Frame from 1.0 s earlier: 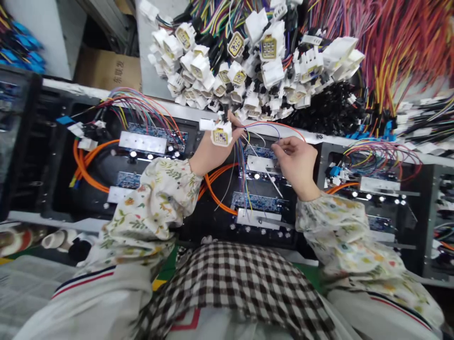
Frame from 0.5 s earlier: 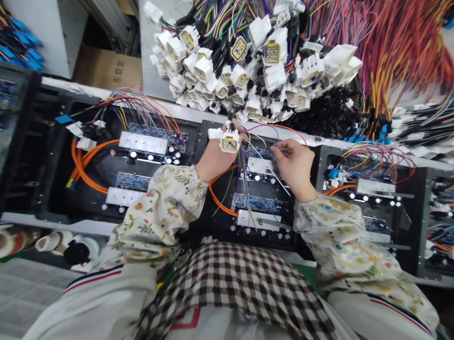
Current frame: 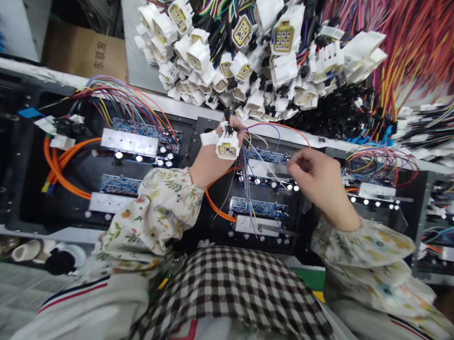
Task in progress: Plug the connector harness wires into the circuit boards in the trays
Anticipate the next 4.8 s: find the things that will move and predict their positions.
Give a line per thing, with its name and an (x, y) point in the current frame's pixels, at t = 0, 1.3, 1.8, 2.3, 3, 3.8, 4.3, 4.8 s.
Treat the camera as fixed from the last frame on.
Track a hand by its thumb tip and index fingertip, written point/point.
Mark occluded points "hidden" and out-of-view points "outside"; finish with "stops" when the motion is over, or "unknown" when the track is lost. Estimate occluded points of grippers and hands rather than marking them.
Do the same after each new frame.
white-connector harness with multicolored wires: (228, 144) (223, 143) (224, 142) (219, 146) (219, 146) (220, 149) (220, 148) (223, 151)
left hand: (242, 133)/(243, 135) (249, 137)/(244, 137) (252, 138)/(245, 138) (252, 137)/(241, 139) (251, 140)/(240, 139) stops
right hand: (286, 168)/(284, 169) (305, 159)/(304, 159) (294, 155)/(295, 156) (276, 168)/(282, 165) (289, 155)/(289, 155) (291, 175)/(292, 177) (293, 153)/(293, 153) (291, 154)/(292, 154)

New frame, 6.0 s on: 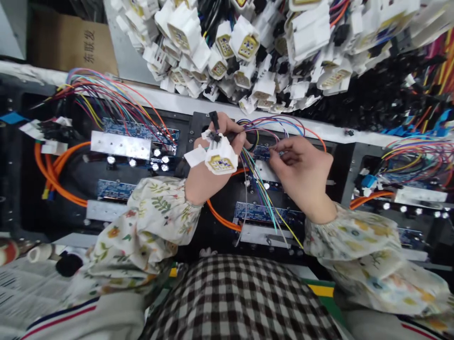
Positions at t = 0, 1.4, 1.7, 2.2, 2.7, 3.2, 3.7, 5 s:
left hand: (248, 135)/(238, 137) (252, 140)/(241, 137) (257, 143)/(247, 142) (261, 145)/(249, 139) (262, 140)/(249, 137) (263, 138)/(245, 135) (256, 137)/(245, 138) (254, 141)/(247, 135)
right hand: (272, 153)/(274, 153) (288, 154)/(289, 154) (282, 155)/(282, 155) (306, 172)/(302, 173) (297, 154)/(297, 154) (289, 155)/(290, 155) (280, 160)/(284, 160) (307, 173)/(307, 176)

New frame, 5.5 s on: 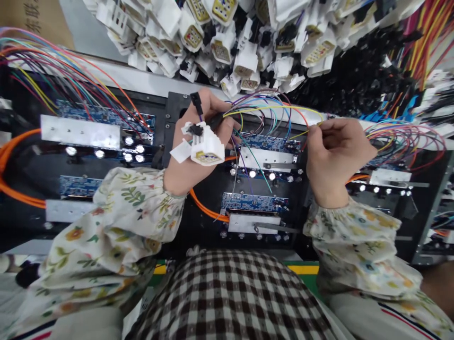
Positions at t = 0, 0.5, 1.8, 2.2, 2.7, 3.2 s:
left hand: (244, 124)/(230, 116) (242, 124)/(229, 115) (230, 116)/(223, 118) (229, 117)/(220, 116) (226, 119)/(220, 117) (225, 119)/(219, 118)
right hand: (311, 128)/(312, 131) (297, 133)/(303, 135) (249, 169)/(254, 170) (244, 138)/(248, 141) (246, 140)/(247, 145) (246, 140)/(247, 145)

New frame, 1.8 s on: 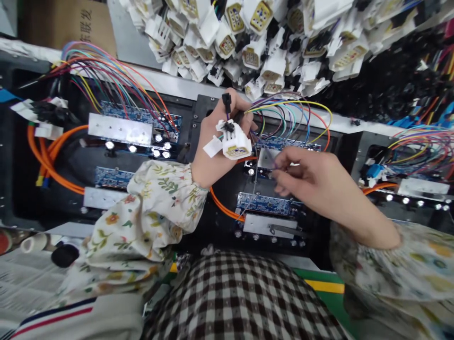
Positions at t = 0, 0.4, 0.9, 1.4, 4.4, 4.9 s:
white-connector harness with multicolored wires: (236, 141) (233, 145) (232, 146) (236, 144) (259, 101) (259, 101)
right hand: (270, 168)/(275, 170) (264, 139)/(268, 142) (266, 141)/(266, 146) (266, 142)/(267, 146) (309, 147)/(306, 150) (303, 147)/(304, 148)

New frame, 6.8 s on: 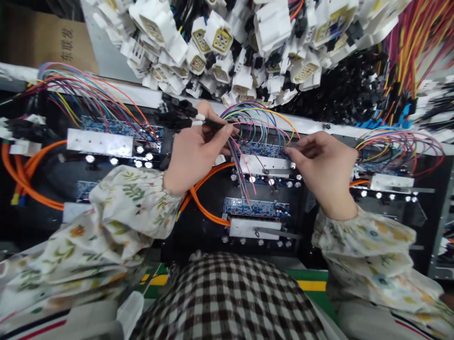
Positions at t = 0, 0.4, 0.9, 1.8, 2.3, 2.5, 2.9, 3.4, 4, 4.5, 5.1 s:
black-connector harness with pink and grey wires: (212, 124) (210, 115) (209, 128) (221, 136) (221, 136) (221, 135) (221, 134) (222, 134) (217, 124) (217, 122) (220, 124)
left hand: (236, 126)/(226, 131) (235, 117)/(229, 126) (232, 124)/(231, 133) (243, 132)/(236, 141) (241, 135)/(236, 139) (239, 133)/(237, 139) (239, 134)/(237, 142) (240, 134)/(236, 143) (244, 129)/(234, 132) (236, 124)/(231, 133) (238, 126)/(229, 135)
right hand: (283, 151)/(288, 151) (271, 162)/(271, 162) (286, 152)/(291, 148) (288, 151)/(290, 155) (287, 152)/(291, 157) (287, 153)/(291, 158) (286, 152)/(291, 159) (284, 150)/(288, 155) (246, 143)/(240, 143) (269, 154)/(275, 154) (257, 146)/(260, 148)

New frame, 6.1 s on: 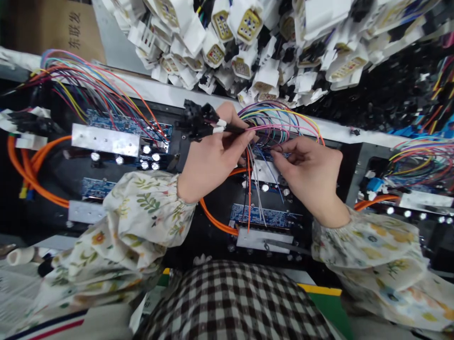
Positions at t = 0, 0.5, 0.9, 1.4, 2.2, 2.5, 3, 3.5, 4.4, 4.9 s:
black-connector harness with pink and grey wires: (233, 129) (231, 129) (227, 137) (230, 132) (231, 126) (228, 126) (230, 127) (234, 124) stops
left hand: (255, 134)/(243, 135) (257, 129)/(244, 135) (257, 130)/(250, 136) (256, 129)/(248, 132) (252, 125)/(245, 129) (250, 128)/(244, 129) (249, 126)/(243, 132) (251, 127)/(248, 133) (255, 131)/(250, 137) (253, 125)/(250, 136)
right hand: (273, 153)/(275, 154) (303, 165)/(304, 165) (286, 155)/(284, 157) (283, 156)/(282, 157) (264, 157)/(262, 154) (270, 162)/(266, 165) (273, 154)/(275, 156) (270, 153)/(276, 158) (288, 153)/(288, 154) (288, 175)/(292, 177)

